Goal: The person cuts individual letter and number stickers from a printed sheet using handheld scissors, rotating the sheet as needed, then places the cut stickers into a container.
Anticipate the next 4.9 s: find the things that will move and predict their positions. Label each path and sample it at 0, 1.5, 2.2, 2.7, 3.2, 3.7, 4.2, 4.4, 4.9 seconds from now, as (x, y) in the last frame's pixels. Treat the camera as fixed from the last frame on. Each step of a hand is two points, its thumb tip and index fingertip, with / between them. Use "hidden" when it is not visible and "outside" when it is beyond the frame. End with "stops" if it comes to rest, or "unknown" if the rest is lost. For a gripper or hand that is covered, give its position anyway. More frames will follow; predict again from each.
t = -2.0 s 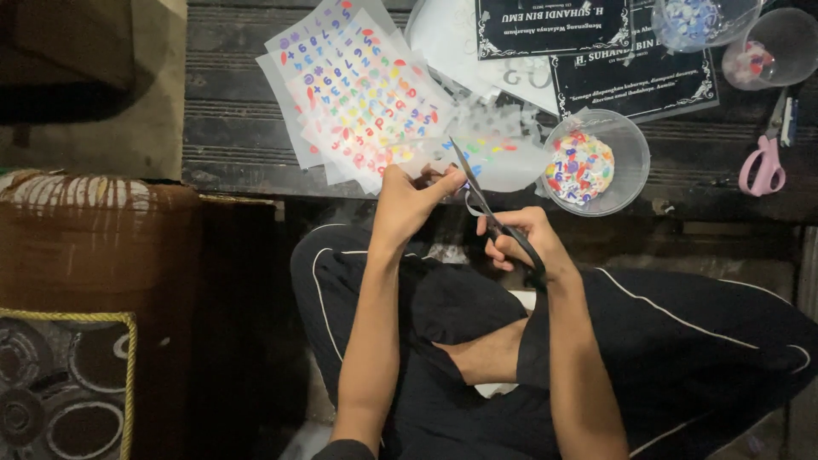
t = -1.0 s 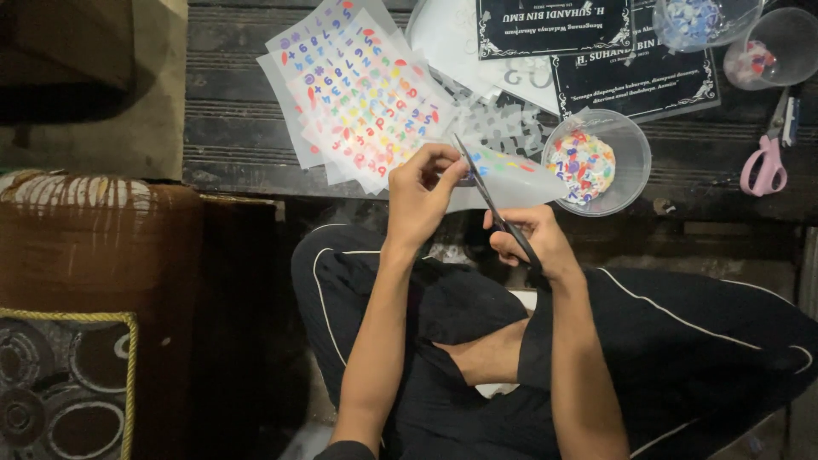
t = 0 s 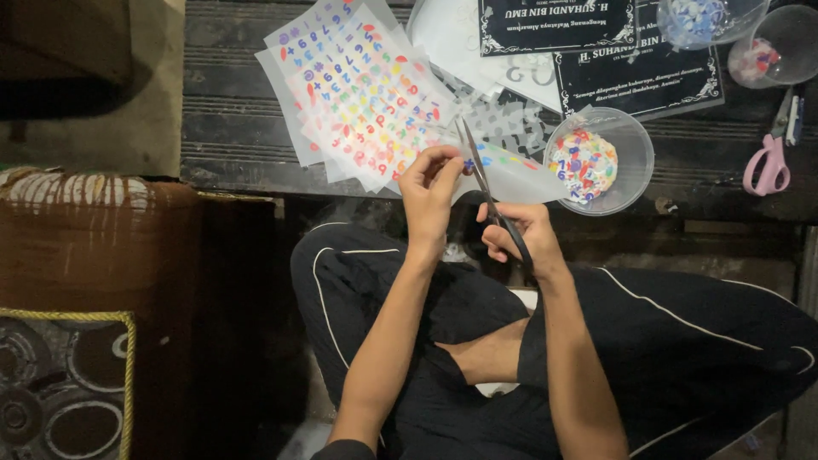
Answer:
left hand: (459, 161)/(460, 153) (464, 155)/(462, 150) (457, 154)/(431, 171) (464, 151)/(450, 153) (464, 152)/(468, 155) (467, 157)/(469, 161) (458, 163)/(459, 167) (459, 164)/(461, 168) (456, 157)/(454, 148)
right hand: (483, 229)/(480, 219) (482, 235)/(485, 233) (485, 234)/(489, 237) (484, 233)/(481, 229) (482, 228)/(476, 220) (479, 227)/(473, 223) (480, 236)/(481, 235) (484, 237)/(486, 235) (480, 236)/(480, 231)

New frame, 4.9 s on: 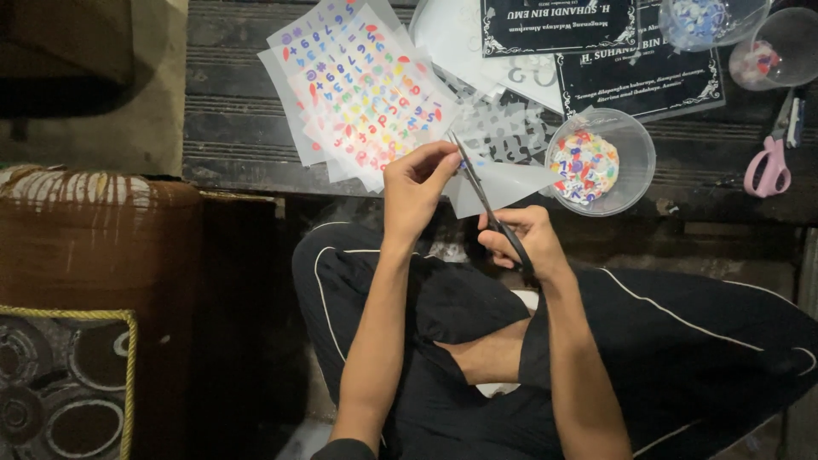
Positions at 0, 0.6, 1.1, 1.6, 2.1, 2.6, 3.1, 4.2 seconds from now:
black-handled scissors: (488, 208) (489, 207) (492, 204) (493, 207) (484, 184) (496, 152) (521, 150) (488, 171)
partly cut translucent letter sticker sheet: (500, 184) (501, 183) (510, 174) (505, 177) (495, 172) (460, 160) (458, 165) (418, 134)
small purple cut-out sticker: hidden hidden hidden (463, 158) (457, 139) (442, 132) (463, 208) (439, 146)
left hand: (457, 158)/(455, 150) (458, 156)/(454, 149) (464, 158)/(456, 147) (462, 159)/(434, 148) (459, 145)/(450, 136) (441, 137)/(443, 124) (461, 208)/(461, 211) (439, 152)/(434, 142)
right hand: (480, 237)/(481, 232) (480, 231)/(480, 227) (481, 228)/(483, 222) (484, 231)/(487, 227) (470, 196)/(476, 202) (466, 168)/(480, 163) (491, 160)/(504, 158) (462, 217)/(465, 180)

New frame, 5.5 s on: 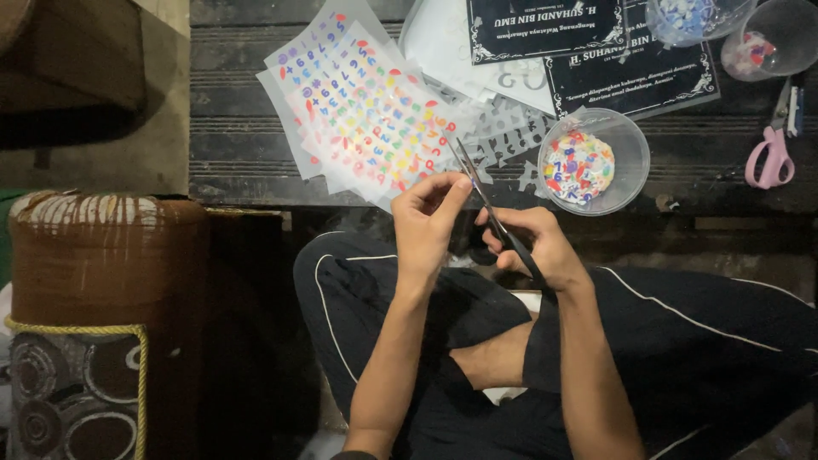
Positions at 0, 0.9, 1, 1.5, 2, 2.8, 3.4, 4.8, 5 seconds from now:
black-handled scissors: (489, 208) (489, 208) (486, 208) (483, 207) (485, 211) (493, 210) (488, 217) (652, 149) (656, 148)
left hand: (471, 181)/(468, 181) (468, 179)/(465, 177) (467, 179)/(464, 178) (468, 182)/(467, 183) (458, 182)/(458, 183) (462, 179)/(458, 173) (461, 190)/(462, 192) (579, 173)/(573, 170) (581, 159)/(581, 168)
right hand: (494, 262)/(480, 233) (498, 261)/(480, 234) (493, 261)/(477, 242) (491, 253)/(477, 240) (486, 252)/(479, 234) (489, 249)/(485, 228) (485, 261)/(481, 238) (641, 148)/(621, 157) (644, 147)/(623, 157)

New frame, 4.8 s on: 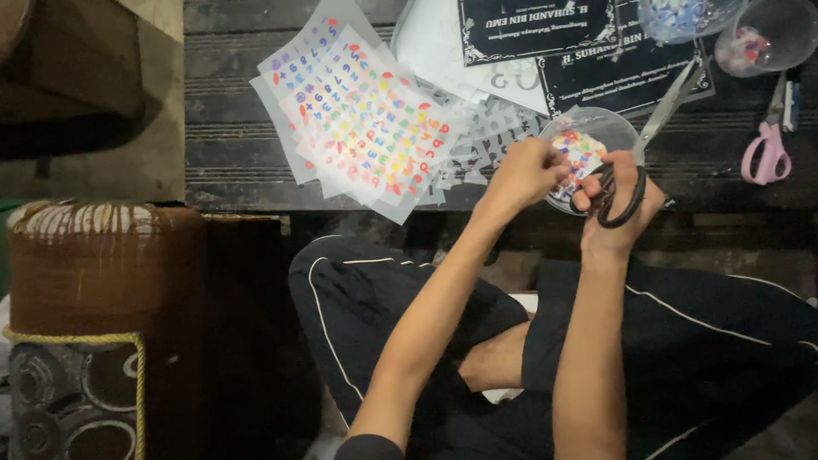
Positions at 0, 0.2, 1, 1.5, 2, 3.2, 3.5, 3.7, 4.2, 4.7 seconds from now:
black-handled scissors: (638, 151) (642, 150) (562, 143) (536, 139) (571, 132) (570, 136) (577, 143) (612, 149) (462, 213) (455, 205)
partly cut translucent letter sticker sheet: (399, 153) (399, 153) (399, 135) (457, 152) (477, 158) (455, 190) (450, 186) (379, 118) (396, 141) (385, 147)
left hand: (568, 176)/(563, 172) (571, 161)/(572, 171) (425, 160)/(415, 142) (470, 187)/(472, 153) (448, 188)/(419, 152) (406, 159)/(401, 153) (384, 154)/(390, 151) (371, 158)/(382, 163) (416, 158)/(408, 151) (410, 157)/(403, 163)
right hand: (627, 149)/(608, 159) (630, 149)/(610, 159) (542, 150)/(534, 165) (474, 169)/(498, 149) (515, 165)/(540, 146) (516, 150)/(547, 136) (503, 168)/(543, 146) (554, 153)/(590, 142) (458, 270)/(449, 211) (451, 259)/(447, 216)

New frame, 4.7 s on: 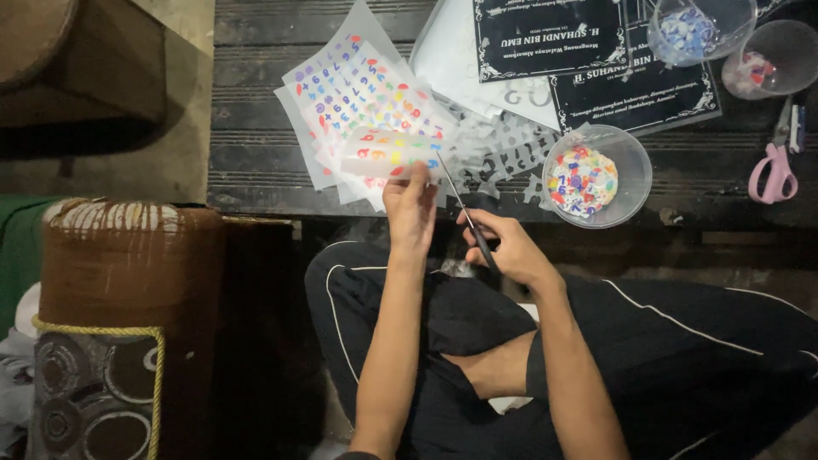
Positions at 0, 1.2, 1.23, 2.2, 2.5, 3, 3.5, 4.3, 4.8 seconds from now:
partly cut translucent letter sticker sheet: (399, 152) (425, 143) (425, 143) (413, 149) (413, 149) (416, 146) (426, 146) (443, 143) (436, 141)
left hand: (422, 164)/(415, 169) (456, 164)/(450, 168) (455, 165)/(450, 170) (454, 179)/(443, 176) (456, 175)/(445, 173) (453, 166)/(448, 186) (451, 171)/(442, 195) (444, 165)/(444, 179) (447, 164)/(447, 170)
right hand: (459, 262)/(456, 221) (485, 246)/(460, 221) (485, 245)/(461, 221) (493, 244)/(475, 234) (493, 241)/(469, 227) (492, 240)/(475, 232) (488, 244)/(475, 243) (481, 239)/(478, 239) (480, 238)/(474, 232)

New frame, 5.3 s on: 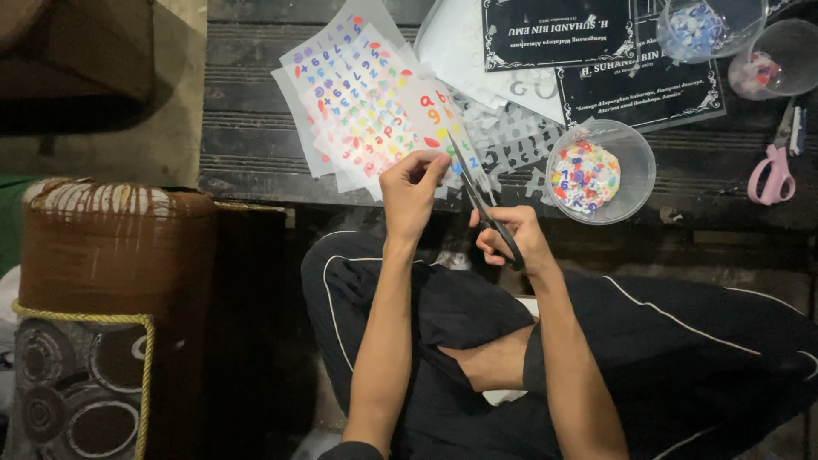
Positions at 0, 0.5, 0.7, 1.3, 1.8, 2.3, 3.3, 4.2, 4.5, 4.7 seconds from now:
partly cut translucent letter sticker sheet: (445, 132) (449, 134) (454, 134) (459, 129) (469, 130) (473, 131) (486, 141) (472, 132) (466, 127) (463, 126)
left hand: (449, 156)/(449, 162) (439, 152)/(445, 163) (440, 151)/(429, 141) (437, 154)/(435, 145) (450, 158)/(450, 155) (454, 158)/(454, 156) (448, 155)/(449, 145) (455, 159)/(457, 159) stops
right hand: (479, 230)/(474, 229) (477, 232)/(474, 230) (476, 232)/(475, 232) (472, 236)/(470, 226) (474, 234)/(472, 228) (476, 230)/(475, 227) (469, 222)/(469, 228) (478, 214)/(467, 217) stops

